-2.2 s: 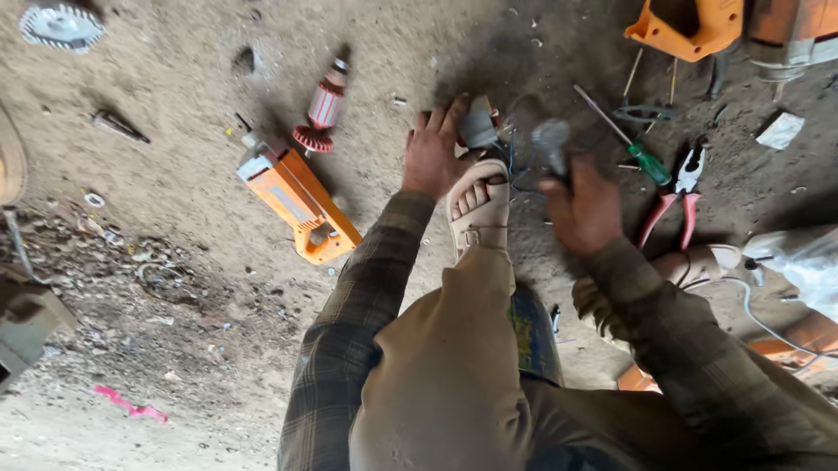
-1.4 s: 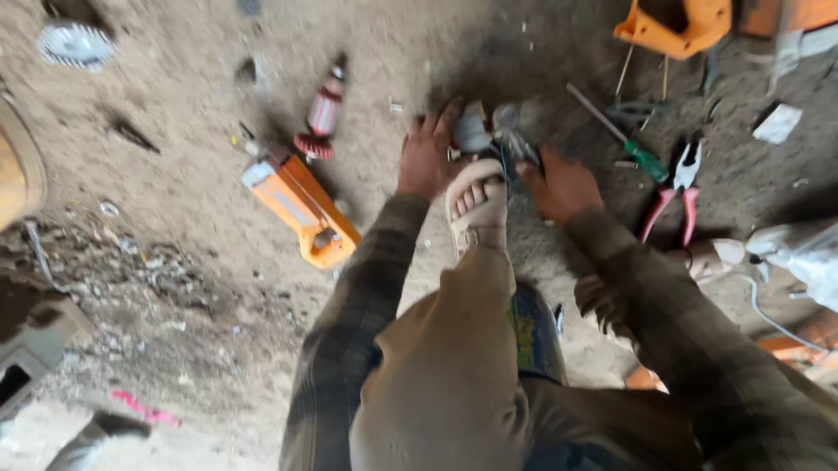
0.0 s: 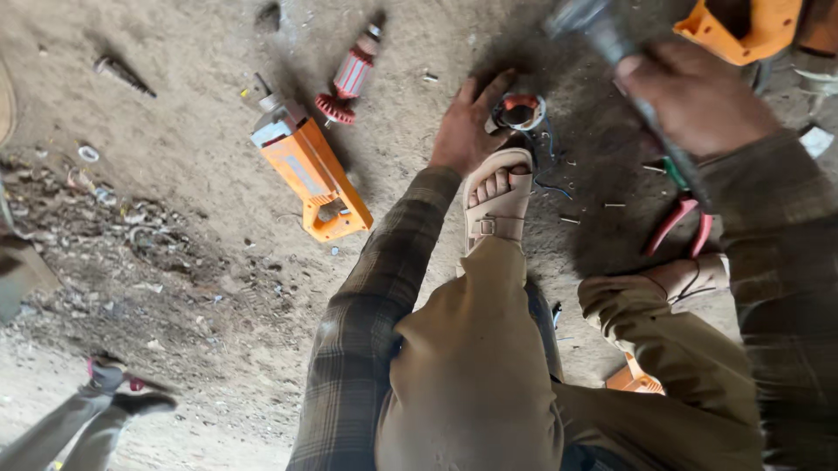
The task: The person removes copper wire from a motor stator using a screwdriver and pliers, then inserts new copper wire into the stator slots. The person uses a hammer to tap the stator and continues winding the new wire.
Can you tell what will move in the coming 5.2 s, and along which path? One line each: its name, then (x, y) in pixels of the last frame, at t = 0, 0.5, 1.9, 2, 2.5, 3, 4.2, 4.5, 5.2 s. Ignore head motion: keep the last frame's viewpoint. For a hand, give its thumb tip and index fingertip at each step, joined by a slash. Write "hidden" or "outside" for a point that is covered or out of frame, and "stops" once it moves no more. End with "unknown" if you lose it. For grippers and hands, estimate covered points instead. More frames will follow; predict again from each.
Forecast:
grey motor stator with copper windings: (519, 111) (514, 113) (518, 110) (513, 108) (509, 137) (708, 237) (735, 365) (703, 357) (659, 314)
metal hammer: (628, 79) (557, 118) (572, 92) (557, 119) (581, 208) stops
left hand: (511, 133)/(511, 68) (512, 135)/(517, 65) (515, 133)/(517, 61) (511, 134)/(515, 60) (519, 162)/(503, 110) (661, 271)/(760, 192) (701, 416)/(797, 296) (669, 345)/(784, 318) (644, 278)/(710, 227)
right hand: (600, 93)/(611, 107) (569, 124)/(594, 122) (578, 110)/(600, 115) (556, 133)/(587, 142) (551, 190)/(587, 155) (717, 281)/(763, 177) (724, 413)/(803, 306) (688, 385)/(773, 286) (653, 335)/(747, 307)

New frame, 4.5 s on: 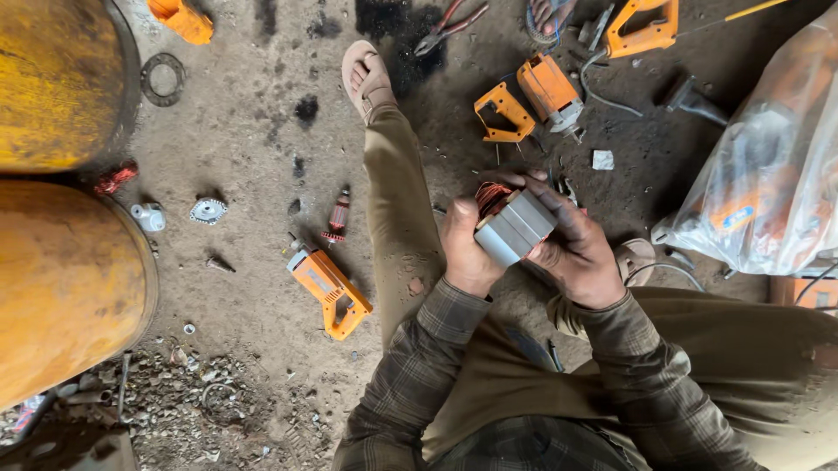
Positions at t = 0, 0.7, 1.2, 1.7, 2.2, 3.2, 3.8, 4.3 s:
grey motor stator with copper windings: (512, 224) (489, 220) (470, 224) (464, 224) (472, 217) (395, 236) (431, 213) (445, 208)
green-handled screwdriver: (522, 193) (522, 193) (522, 193) (522, 193) (522, 193) (522, 193) (620, 204) (565, 240)
left hand: (456, 201)/(518, 183) (455, 196)/(486, 175) (420, 197)/(475, 183) (415, 198)/(456, 176) (426, 197)/(473, 180) (341, 224)/(372, 193) (389, 198)/(410, 174) (408, 195)/(439, 176)
right hand: (526, 249)/(528, 184) (496, 234)/(510, 191) (491, 308)/(480, 255) (490, 292)/(487, 246) (495, 284)/(498, 219) (529, 225)/(537, 205) (653, 211)/(633, 188) (613, 256)/(584, 226)

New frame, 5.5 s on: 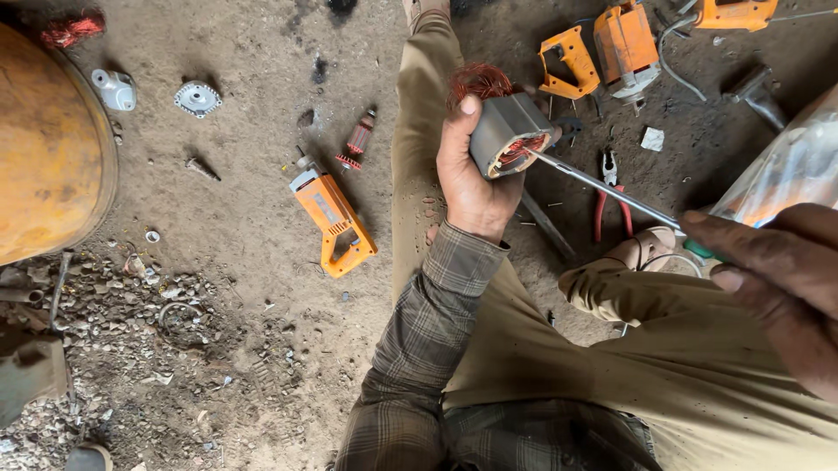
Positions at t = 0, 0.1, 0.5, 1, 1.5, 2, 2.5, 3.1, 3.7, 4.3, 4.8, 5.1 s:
grey motor stator with copper windings: (507, 132) (508, 132) (549, 148) (517, 133) (513, 127) (501, 129) (521, 134) (526, 137) (527, 143) (539, 144) (546, 155) (553, 153)
green-handled screwdriver: (661, 218) (667, 215) (618, 193) (531, 207) (499, 204) (657, 247) (680, 230) (694, 215) (697, 212) (713, 221) (689, 233) (622, 221)
left hand: (467, 105)/(494, 83) (470, 104)/(500, 86) (523, 122)/(529, 78) (487, 113)/(478, 89) (464, 107)/(478, 87) (451, 102)/(496, 83) (488, 102)/(503, 94) (489, 102)/(502, 97) (503, 109)/(510, 105) (512, 110)/(529, 103) (530, 120)/(532, 110) (533, 122)/(535, 105)
right hand: (724, 275)/(702, 227) (717, 267)/(694, 218) (659, 237)/(628, 186) (528, 293)/(542, 215) (474, 274)/(475, 227) (707, 315)/(699, 268) (717, 273)/(731, 289) (750, 266)/(760, 293) (724, 258)/(756, 285) (717, 262)/(719, 244) (710, 295)/(687, 254) (651, 279)/(646, 232)

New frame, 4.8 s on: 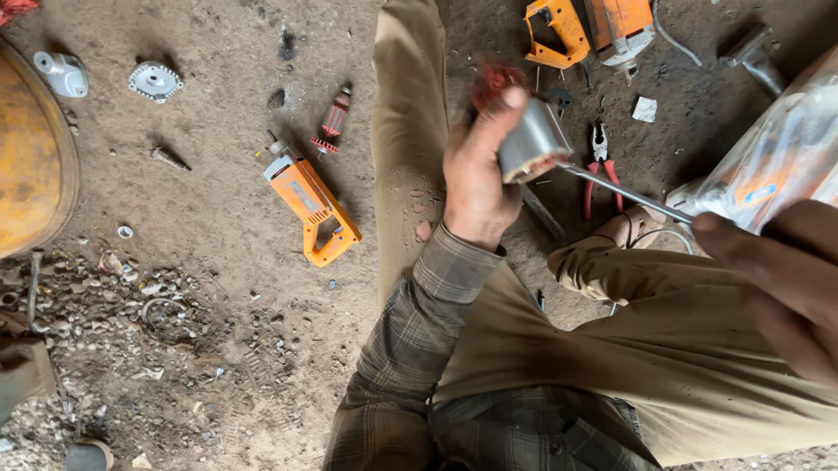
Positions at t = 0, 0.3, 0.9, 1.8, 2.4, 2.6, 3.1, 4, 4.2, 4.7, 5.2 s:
grey motor stator with copper windings: (530, 135) (537, 133) (508, 123) (518, 128) (577, 213) (579, 204) (524, 126) (592, 210) (527, 174) (475, 118) (490, 136)
green-handled screwdriver: (681, 217) (612, 210) (616, 220) (694, 217) (711, 218) (672, 210) (579, 193) (689, 177) (616, 163) (627, 213) (760, 144)
left hand: (511, 98)/(515, 85) (514, 100)/(518, 79) (469, 88)/(499, 79) (486, 90)/(505, 80) (558, 178)/(597, 135) (560, 172)/(605, 127) (478, 108)/(531, 72) (571, 235)/(624, 166) (513, 184)/(525, 85) (477, 128)/(457, 50) (465, 118)/(512, 57)
right hand: (700, 278)/(678, 237) (640, 266)/(635, 216) (651, 283)/(650, 228) (747, 263)/(728, 220) (737, 194)/(709, 175) (726, 189)/(699, 176) (620, 201)/(594, 199) (756, 163)/(763, 159) (661, 91)/(645, 108) (630, 259)/(635, 212) (740, 172)/(733, 129)

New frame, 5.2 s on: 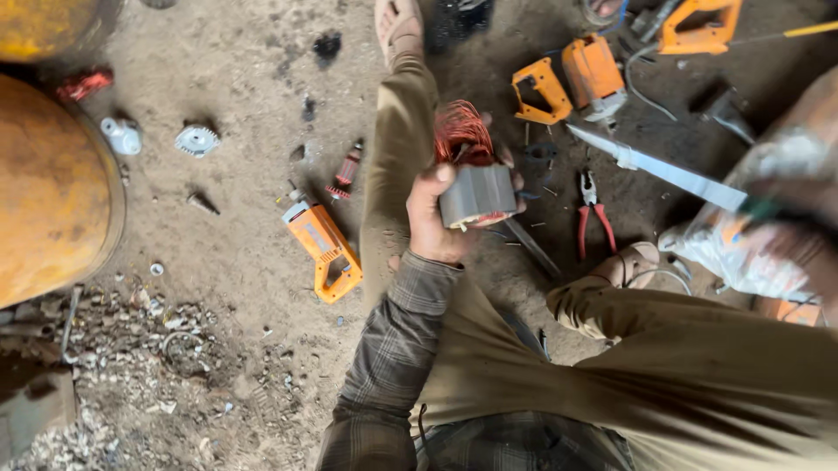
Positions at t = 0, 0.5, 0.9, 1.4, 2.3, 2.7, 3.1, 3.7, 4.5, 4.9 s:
grey motor stator with copper windings: (474, 187) (488, 188) (487, 196) (487, 197) (490, 199) (500, 215) (469, 183) (468, 163) (486, 185) (496, 190)
green-handled screwdriver: (714, 192) (648, 254) (638, 269) (679, 273) (680, 274) (686, 272) (613, 240) (499, 268) (507, 275) (617, 261)
left hand: (451, 173)/(492, 122) (458, 168)/(490, 123) (457, 164)/(490, 146) (454, 178)/(499, 132) (467, 184)/(485, 122) (494, 204)/(500, 144) (458, 166)/(452, 132) (441, 145)/(434, 118) (479, 174)/(480, 142) (491, 169)/(498, 134)
right hand: (699, 217)/(690, 179) (687, 281)/(683, 245) (670, 303)/(646, 280) (728, 299)/(718, 267) (735, 311)/(726, 269) (728, 295)/(705, 259) (636, 277)/(624, 243) (488, 307)/(507, 279) (490, 319)/(506, 292) (640, 299)/(625, 257)

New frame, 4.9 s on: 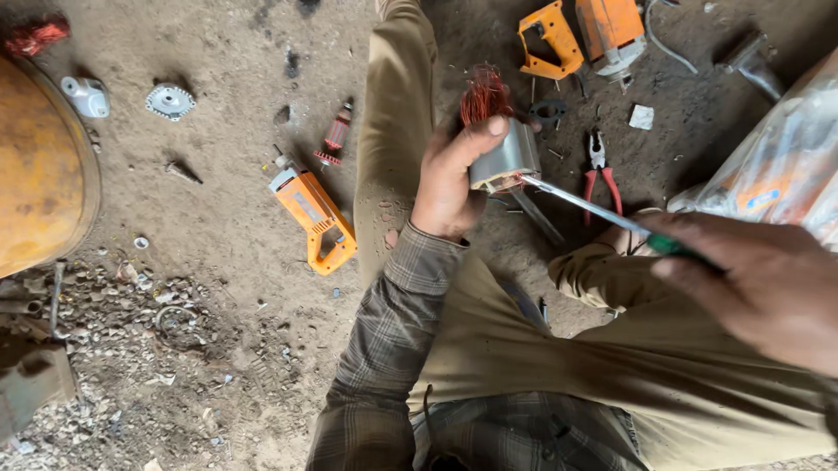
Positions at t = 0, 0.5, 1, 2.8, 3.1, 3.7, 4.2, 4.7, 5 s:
grey motor stator with copper windings: (501, 150) (545, 202) (539, 183) (503, 181) (478, 131) (500, 188) (489, 134) (477, 140) (492, 143)
green-handled screwdriver: (631, 228) (667, 235) (633, 217) (667, 127) (512, 215) (584, 172) (616, 217) (677, 168) (638, 230)
left hand: (497, 126)/(504, 86) (522, 174)/(573, 151) (511, 157)/(576, 151) (488, 176)/(512, 127) (460, 130)/(466, 79) (466, 176)/(514, 130) (476, 117)/(479, 77) (441, 111)/(491, 96) (455, 116)/(499, 106)
right hand: (654, 268)/(640, 224) (705, 257)/(686, 214) (669, 224)/(649, 204) (748, 77)/(755, 81) (513, 238)/(499, 246) (621, 117)/(619, 118) (651, 261)/(649, 222) (712, 192)/(709, 188) (671, 263)/(683, 247)

